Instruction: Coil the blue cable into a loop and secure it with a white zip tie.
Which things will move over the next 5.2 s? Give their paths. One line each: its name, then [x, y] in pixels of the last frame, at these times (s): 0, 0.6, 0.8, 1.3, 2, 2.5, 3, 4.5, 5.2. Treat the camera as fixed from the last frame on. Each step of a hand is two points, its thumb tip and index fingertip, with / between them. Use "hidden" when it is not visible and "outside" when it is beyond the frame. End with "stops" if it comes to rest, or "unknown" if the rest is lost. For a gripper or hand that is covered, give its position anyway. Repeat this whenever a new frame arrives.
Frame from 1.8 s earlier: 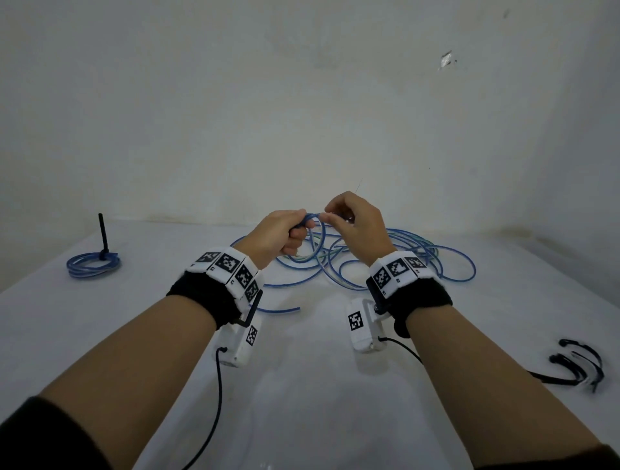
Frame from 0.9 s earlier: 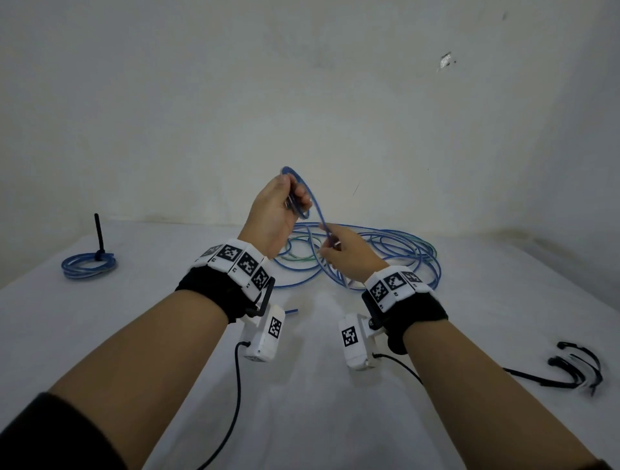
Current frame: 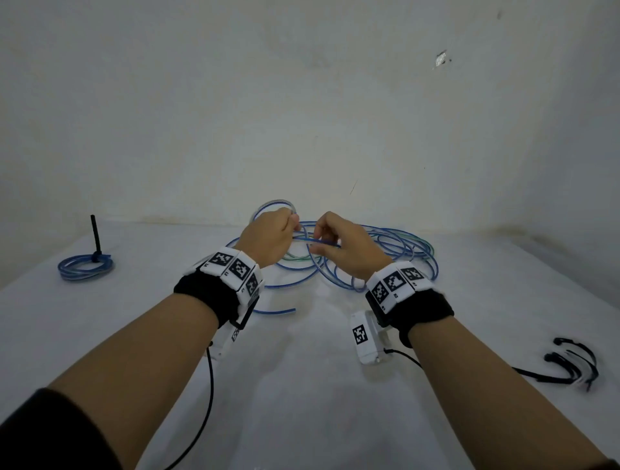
blue cable: [281, 213] [306, 253] [304, 251] [307, 230] [304, 213] [309, 192] [292, 201] [315, 240] [310, 229]
left hand: [292, 212]/[294, 231] [307, 228]/[302, 254] [303, 217]/[303, 244] [297, 217]/[301, 241] [285, 185]/[294, 200] [299, 178]/[304, 190] [289, 177]/[302, 181] [314, 228]/[316, 244] [292, 192]/[300, 219]
right hand: [310, 246]/[318, 239] [323, 221]/[321, 208] [326, 233]/[326, 219] [329, 221]/[322, 235] [334, 233]/[334, 226] [354, 225]/[345, 220] [323, 243]/[322, 236] [337, 201]/[329, 205] [332, 237]/[328, 243]

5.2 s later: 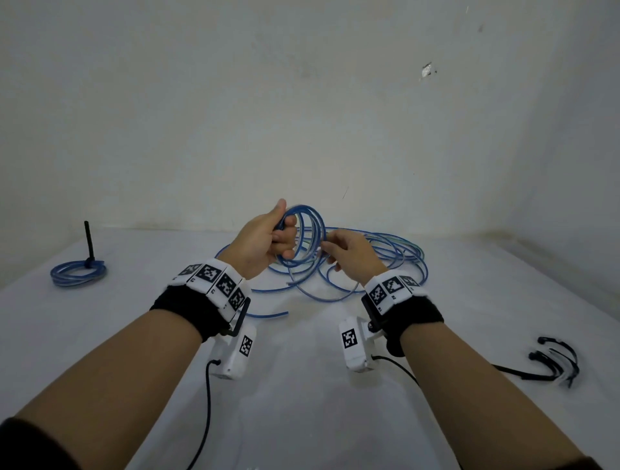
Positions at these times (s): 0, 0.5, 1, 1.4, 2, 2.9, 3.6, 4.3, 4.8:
blue cable: [301, 234] [300, 228] [304, 244] [305, 258] [327, 226] [331, 247] [344, 262] [348, 257] [350, 256]
left hand: [283, 197]/[291, 223] [283, 200]/[298, 218] [287, 201]/[295, 236] [283, 206]/[304, 232] [281, 213]/[298, 229] [310, 221]/[327, 228] [338, 233]/[344, 246] [341, 232]/[340, 242] [344, 233]/[353, 228]
right hand: [323, 242]/[320, 246] [312, 247]/[316, 243] [323, 224]/[317, 214] [315, 228]/[314, 233] [358, 213]/[350, 209] [354, 228]/[342, 227] [344, 229]/[340, 229] [360, 227]/[359, 229] [359, 234]/[365, 234]

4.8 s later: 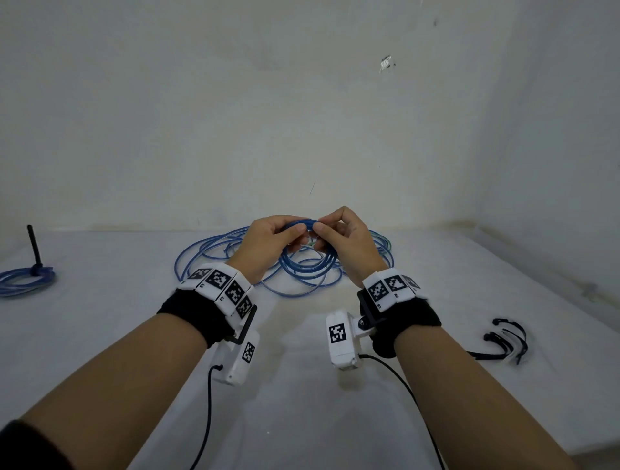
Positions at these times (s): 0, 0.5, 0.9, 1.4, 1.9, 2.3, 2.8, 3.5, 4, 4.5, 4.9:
blue cable: [308, 250] [360, 254] [410, 259] [509, 297] [510, 289] [489, 275] [468, 269] [389, 251] [311, 247] [269, 253] [265, 262]
white zip tie: [514, 342] [514, 342] [514, 342] [514, 342] [514, 342] [514, 334] [519, 291] [451, 250] [345, 238] [284, 245] [275, 229]
left hand: [301, 227]/[310, 222] [354, 221]/[356, 236] [405, 229]/[411, 240] [510, 263]/[515, 286] [501, 259]/[505, 275] [479, 245]/[484, 261] [458, 240]/[463, 257] [377, 221]/[384, 239] [294, 218]/[301, 236] [257, 221]/[264, 240] [255, 227]/[263, 249]
right hand: [316, 227]/[322, 227] [371, 225]/[377, 230] [426, 236]/[434, 238] [526, 269]/[542, 274] [534, 274]/[528, 282] [511, 332]/[520, 323] [519, 291]/[522, 293] [452, 253]/[453, 251] [358, 227]/[351, 232] [287, 240]/[291, 240] [271, 237]/[274, 241]

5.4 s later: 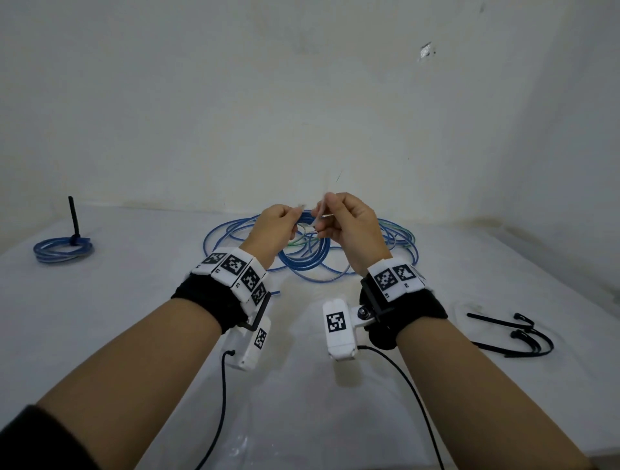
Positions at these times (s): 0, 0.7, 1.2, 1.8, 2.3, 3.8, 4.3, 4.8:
blue cable: [303, 241] [299, 237] [298, 239] [299, 238] [301, 238] [330, 262] stops
white zip tie: [318, 211] [307, 206] [309, 208] [310, 210] [317, 212] [345, 229] stops
left hand: [300, 204]/[301, 220] [300, 200]/[299, 208] [300, 203]/[300, 210] [301, 210]/[303, 216] [309, 210]/[310, 216] [339, 233]/[341, 235] [337, 231]/[340, 229] [334, 229]/[340, 229]
right hand: [328, 197]/[321, 206] [315, 210]/[313, 222] [317, 214]/[313, 224] [317, 207]/[315, 210] [321, 208]/[320, 211] [345, 212]/[350, 220] [338, 221]/[336, 227] [336, 219]/[335, 224]

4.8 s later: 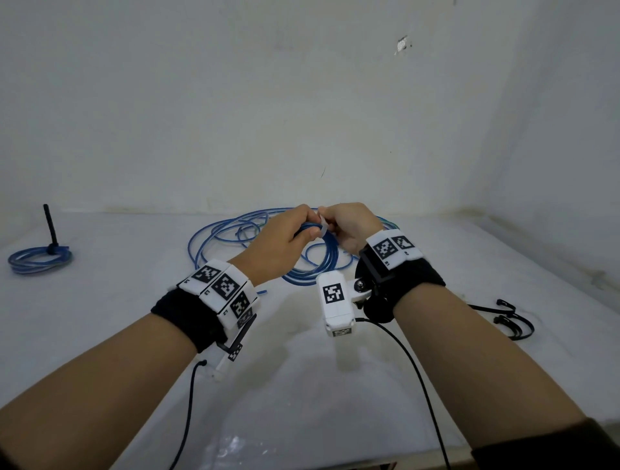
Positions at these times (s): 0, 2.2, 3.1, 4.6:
blue cable: [310, 255] outside outside outside
white zip tie: [323, 222] [3, 262] [15, 266] [15, 266]
blue cable: hidden [249, 247] [271, 259] [305, 160]
left hand: [315, 226]/[321, 226] outside [267, 245]/[264, 246] [283, 202]/[291, 224]
right hand: [319, 215]/[317, 221] [98, 261]/[106, 269] [304, 285]/[308, 276] [340, 155]/[330, 164]

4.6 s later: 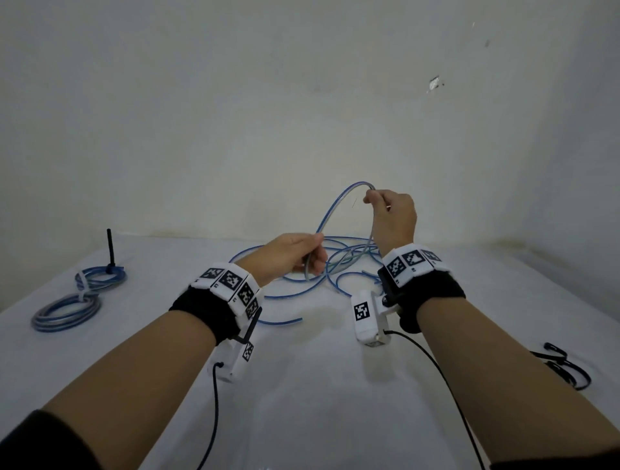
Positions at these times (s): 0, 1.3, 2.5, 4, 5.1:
blue cable: [341, 197] [291, 215] [326, 195] [298, 214] [305, 219]
left hand: [319, 235]/[327, 257] [308, 228]/[313, 240] [306, 226]/[297, 254] [271, 218]/[269, 241] [282, 212]/[284, 229]
right hand: [374, 191]/[364, 199] [328, 247]/[331, 242] [370, 203]/[365, 200] [343, 229]/[344, 235] [356, 227]/[348, 227]

